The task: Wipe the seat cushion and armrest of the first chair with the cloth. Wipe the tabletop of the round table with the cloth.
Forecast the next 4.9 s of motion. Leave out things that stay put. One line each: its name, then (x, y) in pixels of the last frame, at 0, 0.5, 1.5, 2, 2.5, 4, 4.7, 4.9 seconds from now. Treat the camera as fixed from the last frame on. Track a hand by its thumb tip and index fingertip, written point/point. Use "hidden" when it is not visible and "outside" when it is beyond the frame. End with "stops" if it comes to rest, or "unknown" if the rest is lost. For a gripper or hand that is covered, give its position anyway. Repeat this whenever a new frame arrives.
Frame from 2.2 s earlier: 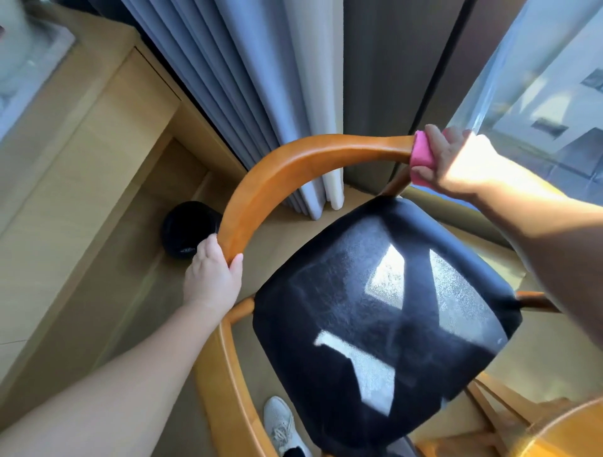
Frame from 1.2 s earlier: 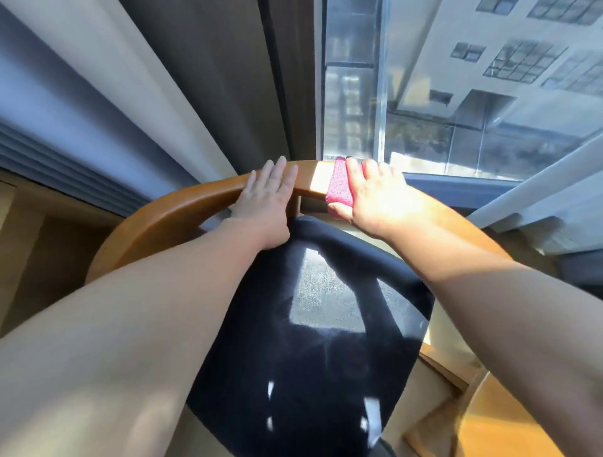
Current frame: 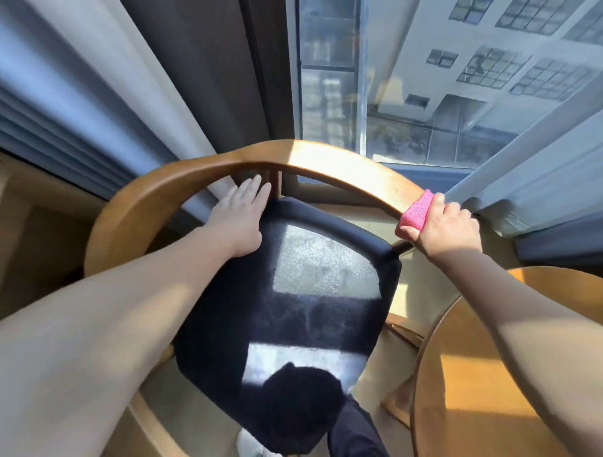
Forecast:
pink cleaning cloth: (417, 212) (390, 259) (156, 218) (123, 268) (189, 187) outside hidden hidden
left hand: (251, 219)/(266, 176) (164, 337)/(174, 296) (132, 413)/(92, 382) (124, 417)/(93, 382) (140, 413)/(113, 381) outside unknown
right hand: (403, 228)/(446, 197) (396, 269)/(394, 280) (116, 222)/(166, 198) (95, 282)/(133, 250) (150, 162)/(204, 177) outside unknown

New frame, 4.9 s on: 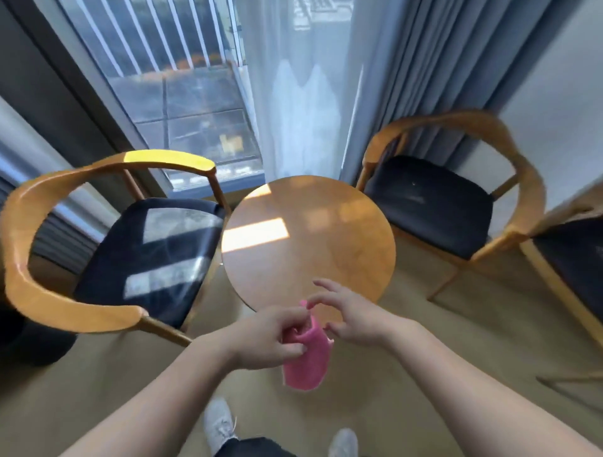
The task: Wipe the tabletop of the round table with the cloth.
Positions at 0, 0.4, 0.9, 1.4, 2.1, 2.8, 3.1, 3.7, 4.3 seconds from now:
pink cleaning cloth: (307, 352) (362, 319) (388, 268) (376, 254) (376, 267) (346, 228) (344, 232) (363, 291) (337, 233)
left hand: (296, 344)/(297, 340) (360, 307)/(356, 303) (362, 272)/(368, 271) (382, 281)/(372, 276) (333, 296)/(321, 289) (329, 296)/(321, 285) stops
right hand: (321, 326)/(298, 303) (388, 287)/(380, 289) (407, 249)/(397, 255) (362, 227)/(351, 225) (364, 268)/(361, 253) (333, 229)/(328, 217) (333, 235)/(326, 223) (353, 301)/(346, 283) (325, 236)/(319, 223)

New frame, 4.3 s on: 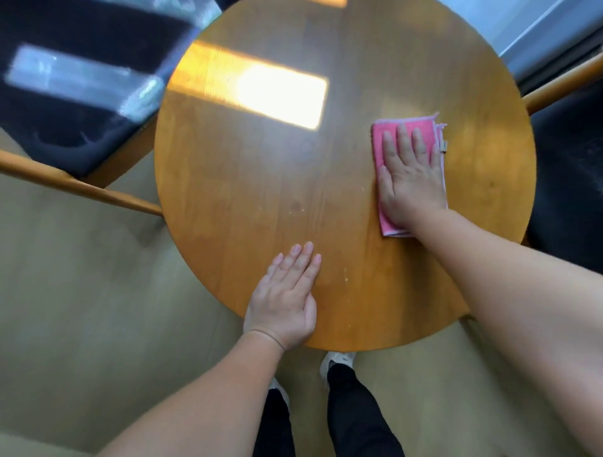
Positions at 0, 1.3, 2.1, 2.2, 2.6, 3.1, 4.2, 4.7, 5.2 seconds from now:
pink cleaning cloth: (409, 176) (334, 306) (350, 141) (346, 138) (301, 215) (296, 314) (265, 115) (247, 263) (219, 248)
left hand: (306, 288)/(315, 256) (200, 254)/(202, 221) (192, 211)/(179, 174) (192, 211)/(179, 175) (191, 211)/(177, 174) (189, 209)/(176, 172) (174, 209)/(182, 180) (166, 220)/(170, 189) (115, 255)/(129, 227)
right hand: (382, 167)/(389, 133) (304, 308)/(309, 270) (320, 125)/(332, 94) (318, 124)/(330, 91) (272, 222)/(271, 189) (264, 323)/(268, 288) (229, 102)/(237, 78) (215, 255)/(224, 218) (189, 252)/(197, 212)

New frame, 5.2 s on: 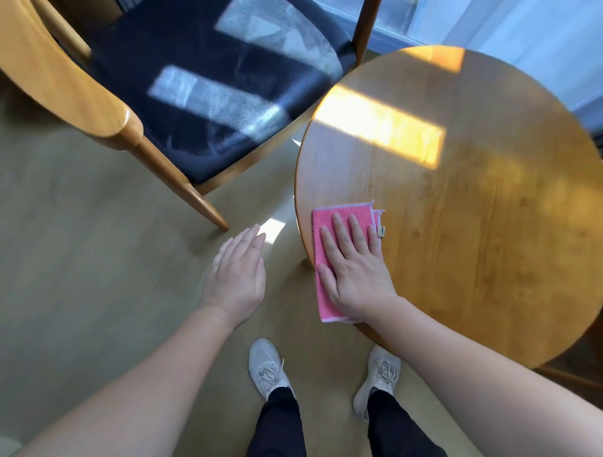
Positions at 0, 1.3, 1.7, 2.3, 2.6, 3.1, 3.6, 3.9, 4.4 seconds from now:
pink cleaning cloth: (348, 263) (450, 153) (442, 134) (431, 110) (488, 138) (483, 138) (421, 77) (466, 85) (558, 159)
left hand: (259, 258)/(262, 234) (371, 183)/(352, 155) (367, 185)/(347, 160) (363, 188)/(346, 159) (368, 186)/(345, 161) (417, 176)/(391, 152) (415, 178)/(391, 154) (416, 176)/(391, 153) (418, 175)/(394, 148)
right hand: (321, 263)/(327, 227) (426, 145)/(431, 119) unknown

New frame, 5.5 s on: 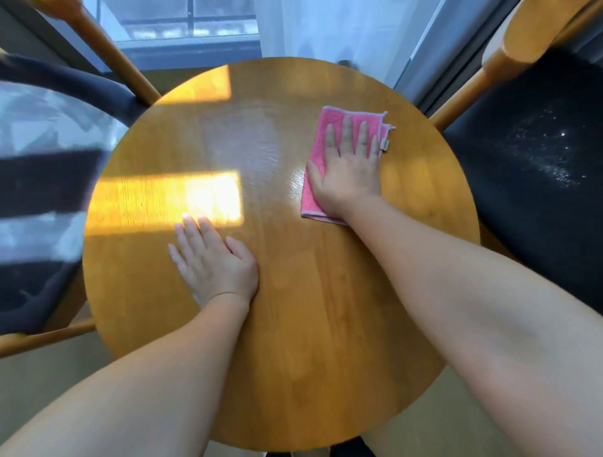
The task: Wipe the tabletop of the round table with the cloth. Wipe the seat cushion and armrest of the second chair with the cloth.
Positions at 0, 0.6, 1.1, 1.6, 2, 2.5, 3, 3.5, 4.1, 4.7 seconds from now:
pink cleaning cloth: (344, 166) (447, 282) outside hidden hidden hidden outside outside (496, 125) (475, 140)
left hand: (228, 242)/(194, 217) (225, 241)/(205, 218) (384, 456)/(395, 423) unknown
right hand: (310, 159)/(333, 123) (444, 258)/(487, 242) outside/(543, 409) unknown

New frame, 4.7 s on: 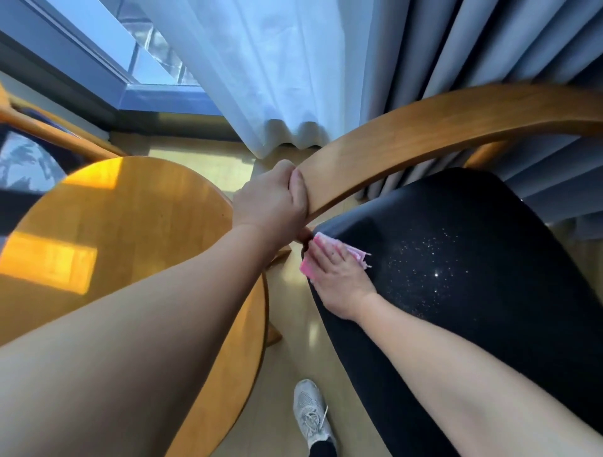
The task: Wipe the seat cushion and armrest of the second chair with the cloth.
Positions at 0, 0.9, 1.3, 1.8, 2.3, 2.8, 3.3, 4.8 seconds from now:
pink cleaning cloth: (332, 258) (363, 228) (438, 188) (369, 231) (411, 206) (496, 194) (391, 260) (528, 230)
left hand: (295, 166)/(295, 179) (304, 176)/(307, 156) (307, 176)/(309, 150) (307, 176)/(309, 150) (305, 178)/(308, 151) (308, 179)/(313, 151) (333, 221)/(347, 169) (381, 203)/(407, 197)
right hand: (314, 277)/(305, 248) (360, 242)/(350, 223) (421, 193)/(434, 172) (355, 251)/(349, 222) (407, 226)/(397, 205) (483, 204)/(490, 188) (391, 277)/(389, 254) (519, 245)/(528, 221)

